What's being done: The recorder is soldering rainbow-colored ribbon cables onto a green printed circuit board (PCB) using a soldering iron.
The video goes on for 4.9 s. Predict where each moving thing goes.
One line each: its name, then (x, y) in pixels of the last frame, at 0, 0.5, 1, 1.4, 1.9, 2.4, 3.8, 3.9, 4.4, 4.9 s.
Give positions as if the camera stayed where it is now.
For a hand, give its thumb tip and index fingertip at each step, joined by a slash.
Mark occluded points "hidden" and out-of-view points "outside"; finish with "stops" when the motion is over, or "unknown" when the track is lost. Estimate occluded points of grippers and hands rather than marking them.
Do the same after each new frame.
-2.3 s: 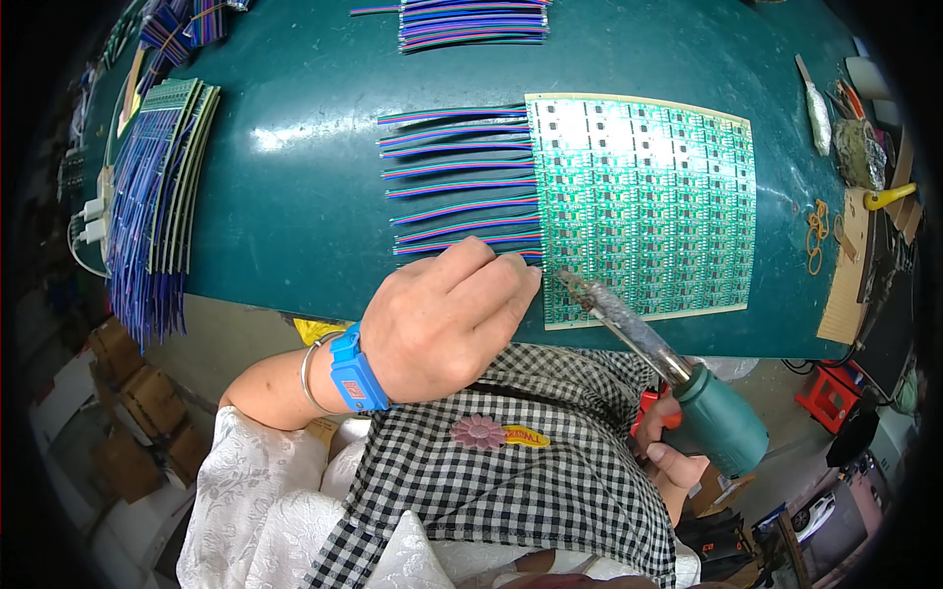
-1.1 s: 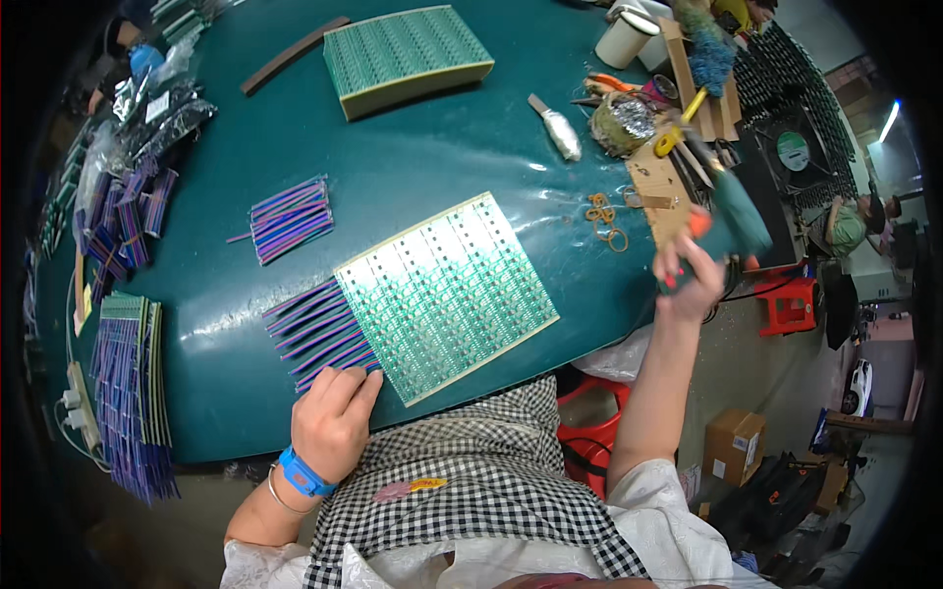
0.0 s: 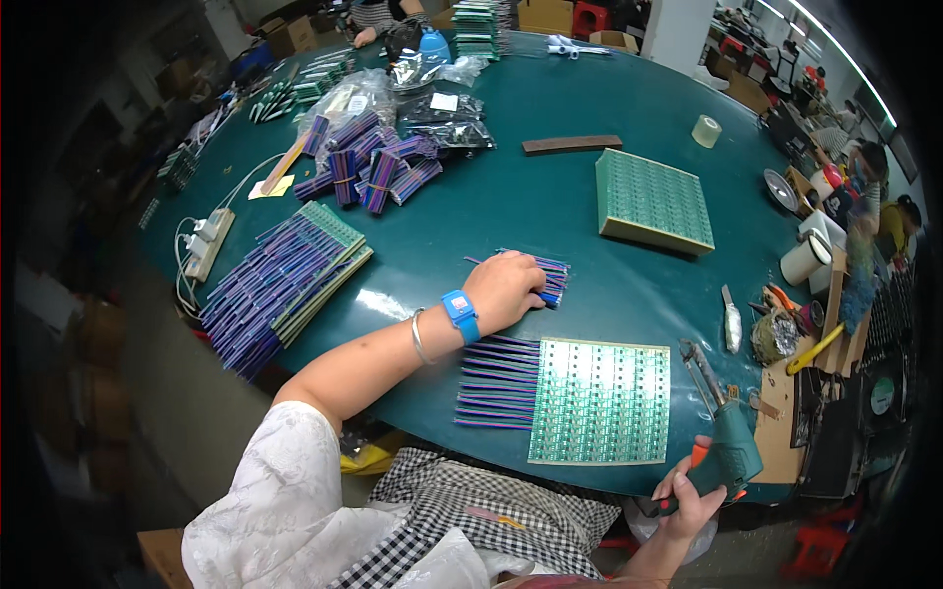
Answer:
green soldering gun: (731, 439) (726, 430) (728, 452) (702, 471) (659, 533) (629, 558) (625, 547) (625, 546) (634, 530) (633, 533)
rainbow ribbon cable: hidden hidden hidden (521, 290) (495, 422) (489, 437) (492, 437) (492, 437) hidden hidden
left hand: (538, 301)/(536, 287) (537, 302)/(545, 289) (532, 279)/(545, 271) (543, 296)/(557, 290) (510, 433)/(532, 425) (496, 447)/(523, 436) (491, 448)/(521, 435) stops
right hand: (679, 476)/(705, 435) (676, 467)/(697, 431) (672, 487)/(696, 452) (646, 512)/(675, 461) (608, 564)/(625, 519) (578, 587)/(593, 560) (571, 567)/(583, 566) (571, 565)/(583, 563) (590, 560)/(598, 535) (583, 563)/(594, 547)

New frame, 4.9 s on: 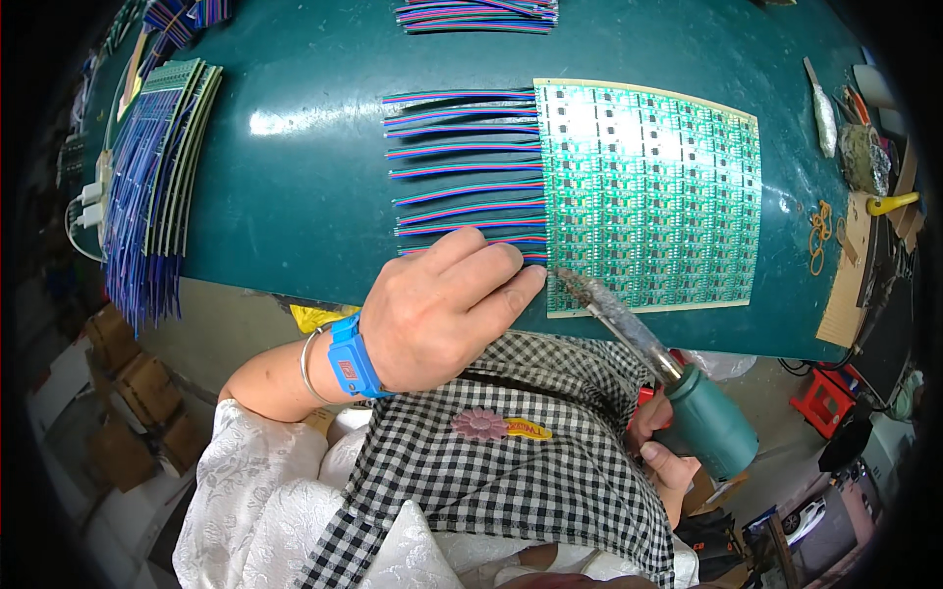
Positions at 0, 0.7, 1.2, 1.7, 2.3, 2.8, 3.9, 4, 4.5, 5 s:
green soldering gun: (700, 406) (717, 406) (702, 409) (711, 413) (693, 417) (712, 413) (744, 387) (744, 388) (711, 426) (698, 427)
rainbow ribbon cable: hidden hidden hidden hidden hidden hidden hidden (477, 27) (480, 293) (485, 297)
left hand: (483, 305)/(533, 272) (482, 308)/(532, 273) (482, 306)/(531, 272) (484, 307)/(531, 273) (486, 310)/(533, 276) (488, 318)/(533, 275) (503, 35)/(497, 22) (497, 34)/(508, 19) (490, 308)/(540, 297) (496, 305)/(543, 289)
right hand: (637, 452)/(649, 417) (656, 456)/(663, 413) (643, 451)/(647, 427) (653, 456)/(656, 418) (626, 453)/(646, 423) (648, 463)/(661, 398) (680, 438)/(698, 370) (679, 439)/(698, 369) (650, 470)/(669, 409) (627, 471)/(651, 414)

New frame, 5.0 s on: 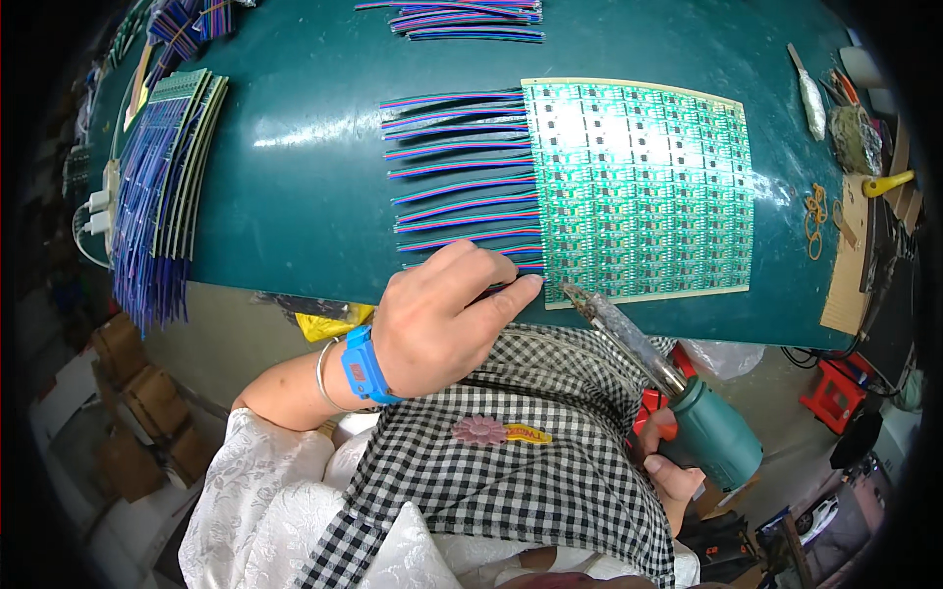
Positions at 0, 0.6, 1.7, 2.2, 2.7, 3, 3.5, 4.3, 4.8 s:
green soldering gun: (704, 420) (701, 413) (706, 420) (707, 421) (701, 423) (702, 425) (742, 406) (741, 383) (738, 402)
left hand: (495, 300)/(540, 281) (496, 302)/(538, 282) (495, 303)/(533, 282) (496, 303)/(534, 284) (490, 316)/(533, 285) (492, 319)/(536, 287) (481, 317)/(519, 286) (499, 43)/(491, 29) (535, 218)/(567, 207)
right hand: (634, 468)/(656, 409) (635, 455)/(652, 414) (643, 462)/(659, 417) (638, 456)/(658, 428) (633, 462)/(652, 426) (636, 462)/(659, 426) (675, 459)/(692, 389) (679, 429)/(697, 364) (670, 453)/(687, 387)

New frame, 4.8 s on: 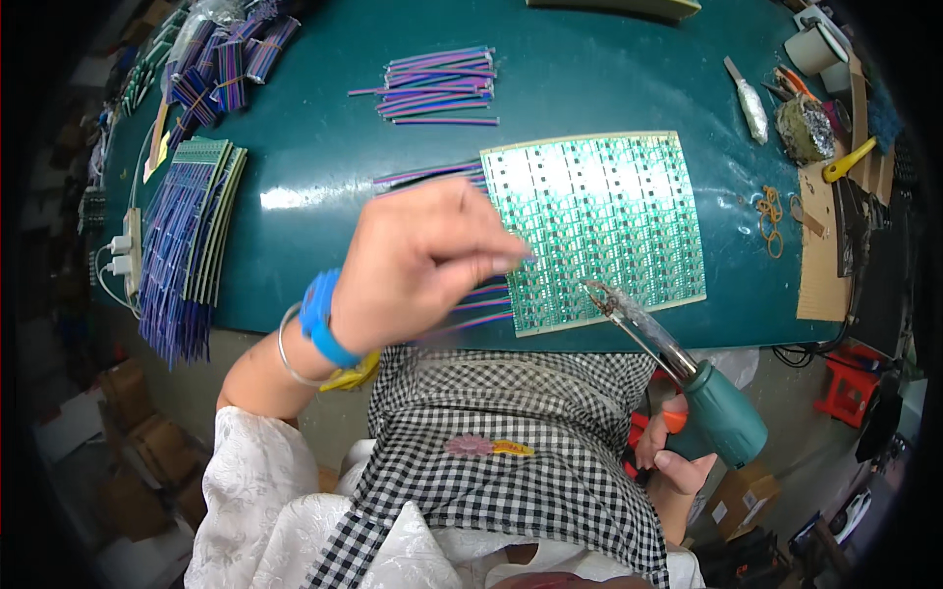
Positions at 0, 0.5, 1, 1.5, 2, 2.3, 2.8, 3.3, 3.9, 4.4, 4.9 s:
green soldering gun: (716, 403) (686, 438) (680, 433) (688, 433) (680, 437) (688, 432) (684, 437) (685, 437) (686, 438) (681, 438) (690, 444)
rainbow ribbon cable: (469, 258) (470, 332) (470, 335) (471, 335) (469, 333) (471, 334) (473, 335) (476, 337) hidden hidden hidden
left hand: (499, 260)/(520, 248) (484, 343)/(514, 327) (483, 343)/(513, 325) (484, 344)/(514, 328) (483, 343)/(510, 328) (485, 344)/(510, 329) (485, 343)/(513, 329) (484, 345)/(509, 330) (480, 351)/(509, 330) (474, 357)/(508, 331) (477, 359)/(512, 331)
right hand: (656, 459)/(665, 397) (626, 476)/(643, 440) (615, 474)/(628, 443) (631, 475)/(646, 427) (619, 475)/(636, 449) (627, 469)/(643, 443) (624, 478)/(646, 444) (623, 480)/(647, 437) (630, 474)/(646, 445) (621, 475)/(638, 441) (626, 484)/(647, 441)

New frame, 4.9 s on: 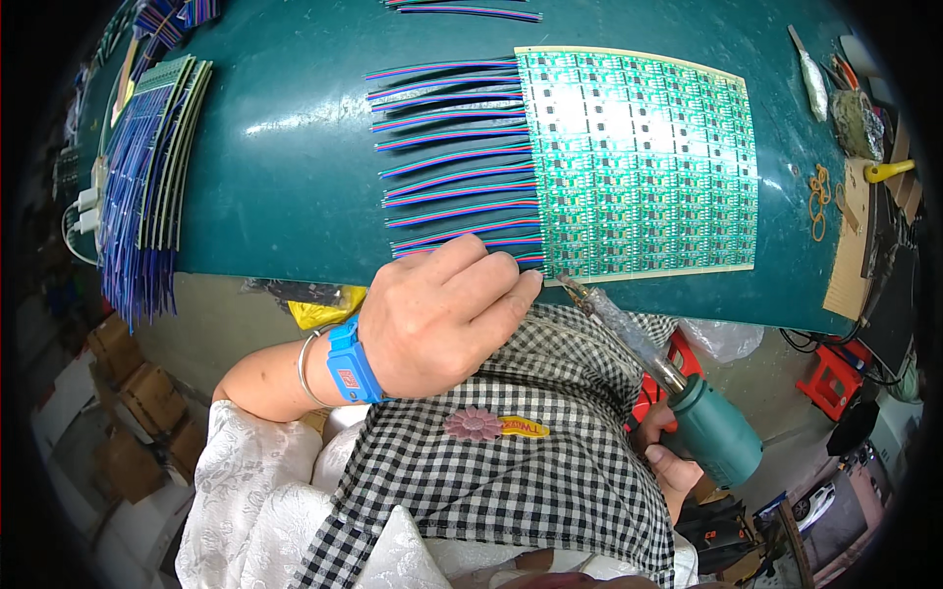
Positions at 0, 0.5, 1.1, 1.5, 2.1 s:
green soldering gun: (703, 417) (690, 420) (733, 400) (756, 383) (815, 280)
left hand: (483, 311)/(531, 279) (483, 311)/(528, 278) (482, 318)/(525, 277) (460, 314)/(499, 279) (549, 289)/(595, 194)
right hand: (634, 454)/(657, 407) (630, 448)/(659, 406) (666, 452)/(685, 380) (688, 432)/(709, 361) (737, 342)/(759, 246)

